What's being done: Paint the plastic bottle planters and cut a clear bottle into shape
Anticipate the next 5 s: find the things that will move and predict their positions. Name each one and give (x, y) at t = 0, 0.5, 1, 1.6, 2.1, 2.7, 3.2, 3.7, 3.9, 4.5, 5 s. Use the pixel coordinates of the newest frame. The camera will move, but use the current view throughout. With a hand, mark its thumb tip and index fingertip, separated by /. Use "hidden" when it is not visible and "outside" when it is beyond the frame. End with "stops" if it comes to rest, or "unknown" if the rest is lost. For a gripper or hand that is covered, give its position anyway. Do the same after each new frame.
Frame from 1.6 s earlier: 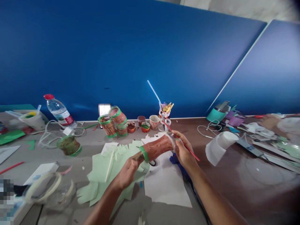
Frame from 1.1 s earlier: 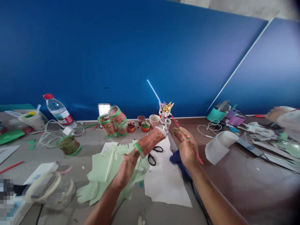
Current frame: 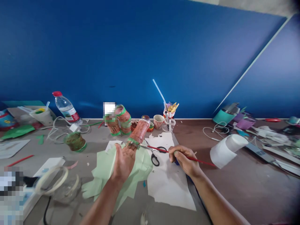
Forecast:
red paintbrush: (180, 155) (178, 156) (180, 155) (179, 156) (180, 155) (190, 145) (190, 144) (185, 141) (185, 141) (168, 119) (158, 115)
left hand: (116, 140)/(135, 135) (118, 141)/(136, 135) (115, 140)/(134, 134) (114, 140)/(133, 134) (113, 140)/(132, 133) (117, 141)/(135, 136) (111, 140)/(127, 134) (108, 140)/(126, 132) (109, 139)/(127, 131) (111, 140)/(128, 131) (112, 141)/(128, 133)
right hand: (175, 152)/(169, 154) (173, 157)/(167, 155) (177, 152)/(171, 153) (174, 155)/(169, 156) (177, 154)/(172, 156) (185, 143)/(181, 142) (186, 143)/(183, 142) (183, 140)/(180, 138) (179, 138)/(177, 135) (161, 120)/(159, 121) (155, 117)/(153, 120)

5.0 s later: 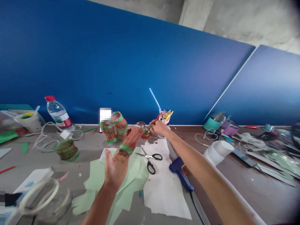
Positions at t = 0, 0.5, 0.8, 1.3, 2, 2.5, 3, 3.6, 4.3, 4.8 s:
brown painted bottle planter with green rim: (132, 139) (133, 139) (133, 140) (135, 140) (137, 142) (136, 140) (135, 140) (134, 140) (139, 143) (138, 142)
red paintbrush: (155, 122) (156, 122) (160, 120) (184, 136) (181, 141) (183, 143) (184, 144) (183, 144) (185, 145) (182, 145)
left hand: (108, 149)/(125, 141) (108, 148)/(126, 141) (109, 149)/(126, 141) (110, 148)/(128, 141) (113, 148)/(131, 145) (110, 148)/(127, 142) (107, 148)/(124, 145) (105, 149)/(122, 143) (113, 148)/(132, 142) (109, 148)/(127, 145)
right hand: (152, 124)/(150, 127) (153, 123)/(151, 125) (156, 122)/(155, 124) (182, 134)/(179, 133) (178, 138)/(174, 138) (180, 141)/(177, 140) (183, 142)/(179, 141) (181, 143)/(178, 142) stops

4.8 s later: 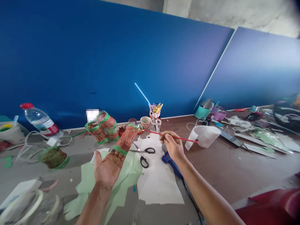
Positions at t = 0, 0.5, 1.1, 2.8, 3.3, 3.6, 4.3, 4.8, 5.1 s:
brown painted bottle planter with green rim: (127, 139) (125, 139) (124, 138) (139, 145) (130, 141) (127, 140) stops
red paintbrush: (169, 136) (168, 137) (168, 135) (168, 137) (172, 138) (168, 139) (168, 140) (169, 141) (167, 145)
left hand: (96, 150)/(115, 144) (94, 151)/(113, 144) (96, 152)/(113, 145) (115, 151)/(126, 146) (104, 149)/(120, 142) (102, 149)/(119, 142) stops
right hand: (166, 134)/(163, 134) (164, 135)/(162, 134) (166, 132)/(163, 132) (163, 133)/(159, 130) (170, 134)/(166, 134) (165, 136)/(162, 137) (163, 138)/(160, 138) (163, 140)/(159, 140) (161, 143)/(156, 143)

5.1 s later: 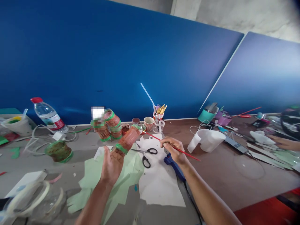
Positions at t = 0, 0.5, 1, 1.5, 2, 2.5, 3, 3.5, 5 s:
brown painted bottle planter with green rim: (129, 139) (127, 139) (127, 139) (125, 139) (122, 140) (123, 140) (124, 141) (129, 141) (127, 139)
red paintbrush: (171, 146) (169, 148) (168, 148) (169, 140) (154, 121) (153, 119) (171, 119) (171, 138) (172, 141)
right hand: (165, 144)/(160, 143) (162, 146)/(157, 146) (161, 146)/(156, 146) (162, 137)/(159, 136) (147, 124)/(147, 126) (147, 123)/(147, 126) (160, 119)/(158, 120) (165, 136)/(162, 135) (165, 139)/(161, 139)

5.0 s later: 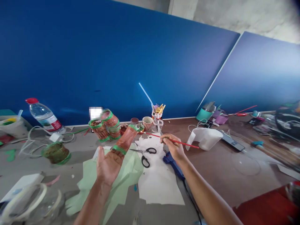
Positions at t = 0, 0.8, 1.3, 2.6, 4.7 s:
brown painted bottle planter with green rim: (126, 139) (128, 140) (126, 138) (136, 146) (131, 140)
red paintbrush: (171, 140) (170, 141) (171, 141) (179, 140) (176, 139)
left hand: (102, 146)/(118, 140) (104, 146)/(120, 140) (101, 148)/(116, 143) (112, 147)/(128, 146) (114, 145)/(123, 138)
right hand: (163, 139)/(160, 138) (163, 139)/(159, 139) (165, 140)/(161, 140) (170, 135)/(166, 130) (170, 132)/(161, 131)

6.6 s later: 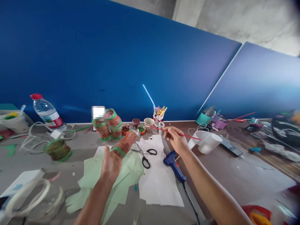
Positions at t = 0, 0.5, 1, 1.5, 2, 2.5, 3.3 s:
red paintbrush: (174, 133) (170, 142) (169, 144) (169, 145) (171, 144) (170, 144) (169, 144)
left hand: (107, 145)/(121, 140) (112, 143)/(124, 138) (114, 145)/(125, 139) (106, 143)/(122, 138) unknown
right hand: (168, 129)/(164, 130) (165, 139)/(160, 139) (164, 140)/(159, 140) (163, 142)/(159, 142) (166, 140)/(162, 140) stops

